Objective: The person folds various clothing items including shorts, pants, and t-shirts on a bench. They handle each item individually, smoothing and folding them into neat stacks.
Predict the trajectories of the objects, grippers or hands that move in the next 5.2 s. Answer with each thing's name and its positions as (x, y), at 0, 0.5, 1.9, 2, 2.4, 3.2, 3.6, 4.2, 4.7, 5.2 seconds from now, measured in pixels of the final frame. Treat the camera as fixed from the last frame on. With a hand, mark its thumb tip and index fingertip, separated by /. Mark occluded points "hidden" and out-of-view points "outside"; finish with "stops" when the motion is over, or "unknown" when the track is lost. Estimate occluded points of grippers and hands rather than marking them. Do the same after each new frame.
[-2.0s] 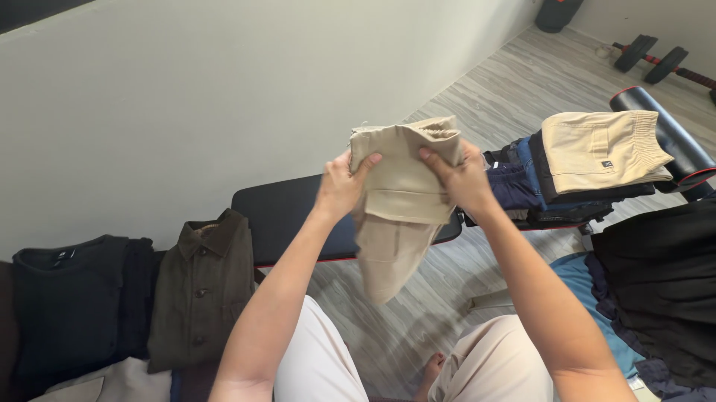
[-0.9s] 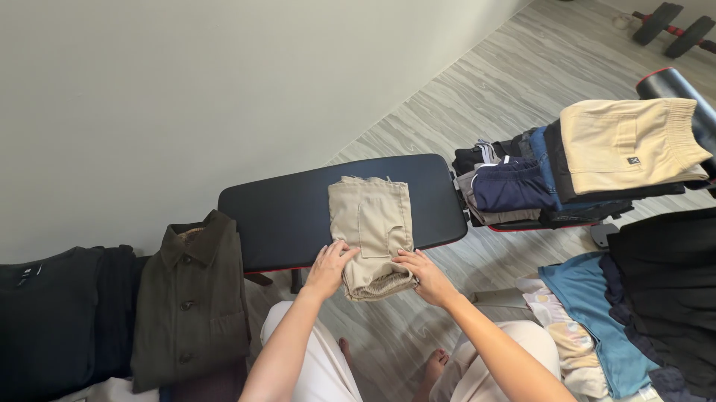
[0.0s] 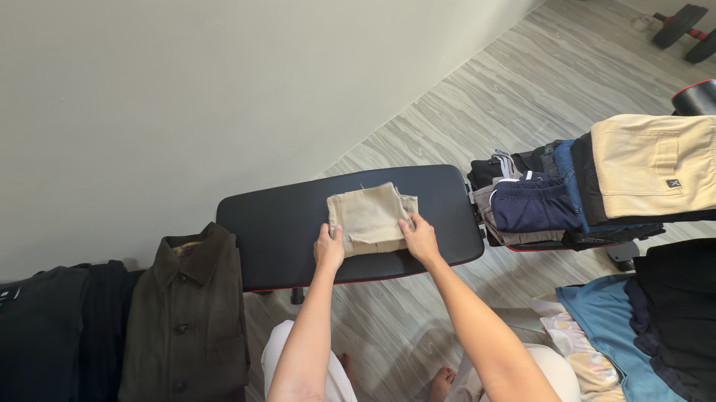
khaki shorts: (373, 220) (387, 237) (518, 191) (520, 190) (566, 218) stops
black Boracay print t-shirt: (685, 307) (685, 307) (685, 307) (685, 307) (685, 307) (685, 307) outside outside outside outside
left hand: (339, 223)/(324, 221) (369, 241)/(353, 234) (463, 207)/(439, 201) (462, 207)/(436, 194) (472, 211)/(441, 190) outside outside outside outside outside
right hand: (399, 217)/(406, 212) (409, 236)/(432, 226) (492, 215)/(508, 193) (496, 216)/(520, 195) (542, 249)/(563, 228) outside outside outside outside outside

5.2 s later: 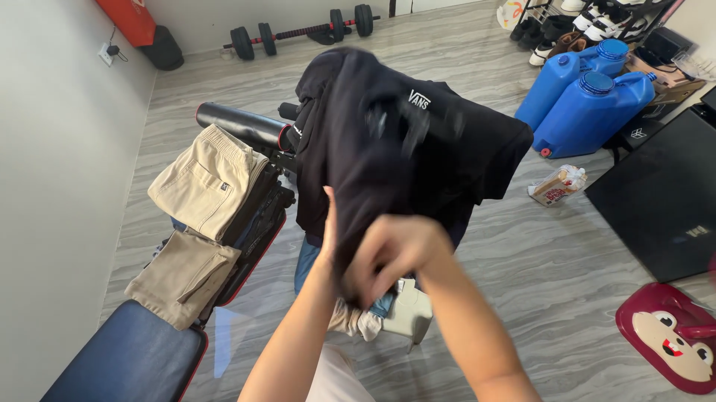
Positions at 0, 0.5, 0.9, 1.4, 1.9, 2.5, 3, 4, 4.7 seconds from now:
black Boracay print t-shirt: (369, 168) (273, 205) (153, 328) outside outside (251, 388) outside outside outside
black plastic hanger: hidden (300, 185) (141, 319) outside outside (176, 383) (317, 235) (306, 378) (306, 378)
left hand: (356, 197)/(382, 200) (306, 274)/(308, 256) (259, 388)/(262, 370) outside outside outside outside outside outside
right hand: (393, 288)/(380, 285) (359, 226)/(348, 221) (172, 362)/(162, 310) outside outside (224, 337)/(216, 336) (337, 229)/(335, 230) outside outside

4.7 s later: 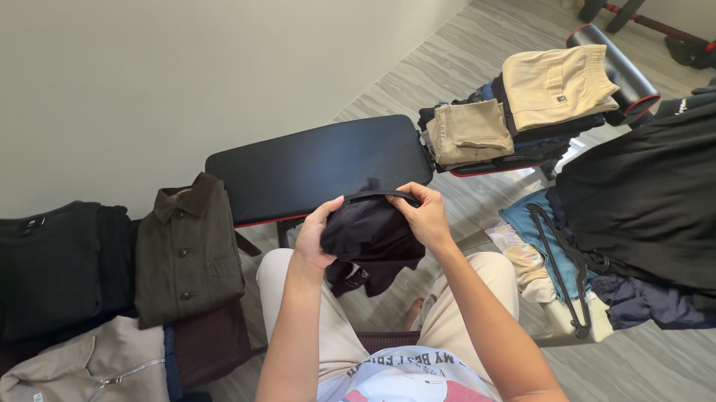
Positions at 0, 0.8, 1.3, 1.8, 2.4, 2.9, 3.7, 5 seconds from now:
black Boracay print t-shirt: (371, 237) (379, 232) (350, 213) (357, 195) (380, 180) (382, 76) (346, 159) (322, 112)
left hand: (336, 199)/(354, 202) (373, 210)/(372, 194) (329, 166)/(306, 152) (291, 154)/(270, 145) (288, 112)/(288, 109) outside (275, 203)/(279, 193) (201, 188)/(221, 170)
right hand: (389, 195)/(390, 198) (383, 195)/(382, 186) (419, 197)/(411, 189) (444, 155)/(450, 146) (487, 147)/(490, 137) (461, 105)/(472, 80) (318, 222)/(306, 190) (459, 135)/(446, 127)

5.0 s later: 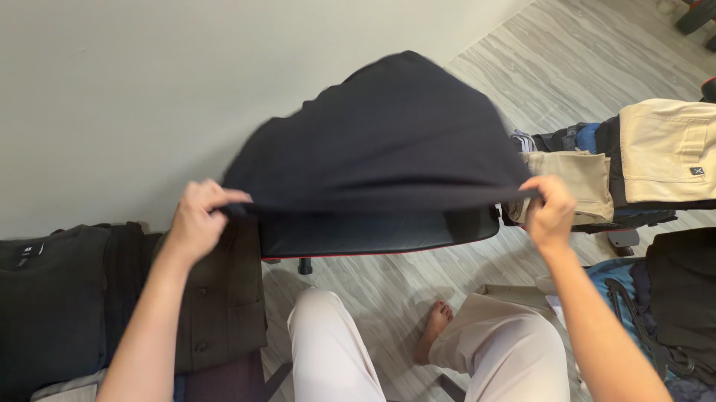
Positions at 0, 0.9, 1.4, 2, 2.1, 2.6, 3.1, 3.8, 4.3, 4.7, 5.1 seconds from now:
black Boracay print t-shirt: (380, 145) (366, 181) (364, 192) (364, 197) (361, 196) (366, 193) (360, 192) (365, 191) (376, 193) (374, 193) (369, 191)
left hand: (219, 218)/(246, 199) (250, 189)/(240, 190) (241, 224)/(230, 227) (234, 245)/(224, 250) (216, 245)/(224, 251) (241, 264)/(233, 255) (211, 213)/(208, 223) (263, 202)/(253, 198) (280, 173)/(282, 173) (282, 164)/(289, 171) (297, 221)/(292, 209)
right hand: (541, 198)/(527, 186) (476, 185)/(474, 183) (474, 195)/(472, 197) (484, 204)/(494, 202) (485, 203)/(494, 202) (487, 203)/(501, 204) (491, 201)/(502, 200) (389, 201)/(392, 183) (332, 174)/(334, 173) (329, 180)/(327, 177) (336, 194)/(344, 198)

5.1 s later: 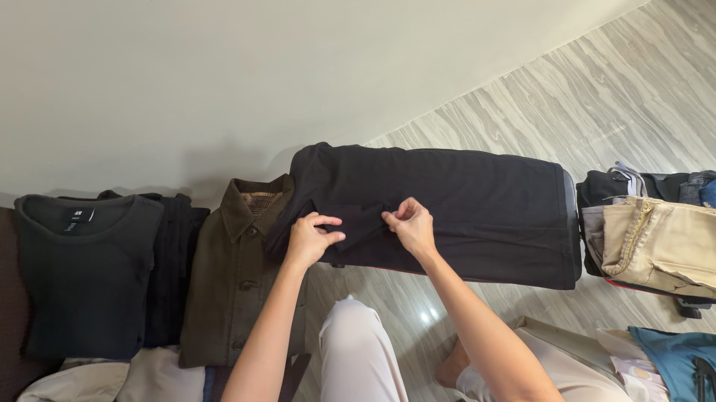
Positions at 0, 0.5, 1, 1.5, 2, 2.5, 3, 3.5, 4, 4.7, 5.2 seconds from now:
black Boracay print t-shirt: (427, 214) (432, 212) (418, 208) (418, 214) (412, 207) (416, 223) (413, 228) (441, 221) (448, 223) stops
left hand: (343, 237)/(338, 221) (350, 243)/(322, 201) (326, 147)/(298, 140) (314, 136)/(307, 132) (293, 149)/(293, 145) (286, 202)/(294, 201) (309, 193)/(294, 201) (340, 205)/(335, 189) (357, 211)/(373, 198) (355, 207)/(345, 184) (346, 202)/(339, 190)
right hand: (389, 212)/(397, 217) (395, 215)/(404, 204) (509, 168)/(529, 154) (520, 166)/(525, 150) (545, 173)/(545, 164) (559, 238)/(556, 223) (523, 217)/(551, 210) (567, 214)/(589, 169) (399, 189)/(402, 169) (408, 200)/(410, 189) (407, 202)/(412, 196)

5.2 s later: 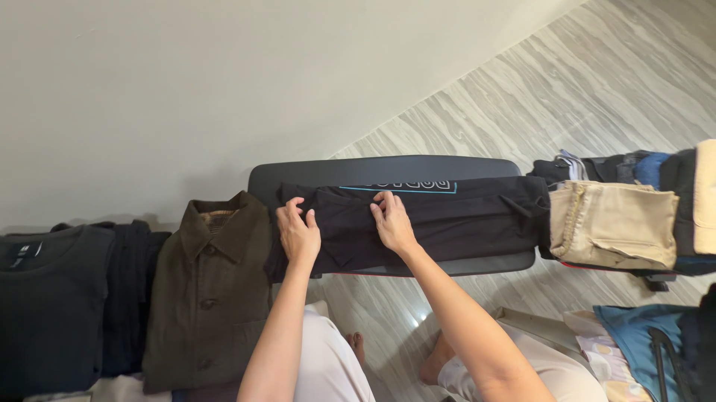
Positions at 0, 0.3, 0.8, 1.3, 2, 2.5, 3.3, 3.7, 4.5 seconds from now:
black Boracay print t-shirt: (414, 221) (402, 229) (405, 228) (406, 228) (390, 225) (399, 221) (369, 223) (415, 219) (395, 227)
left hand: (313, 212)/(305, 201) (345, 230)/(332, 201) (379, 240)/(383, 223) (384, 269)/(392, 237) (371, 248)/(377, 210) (432, 269)/(442, 236) (411, 231)/(399, 193) (466, 239)/(456, 209) (368, 236)/(344, 210)
right hand: (374, 206)/(379, 200) (456, 214)/(475, 195) (508, 224)/(497, 200) (515, 246)/(523, 227) (492, 228)/(520, 219) (523, 211)/(522, 194) (452, 223)/(469, 211) (506, 209)/(512, 194) (421, 233)/(447, 200)

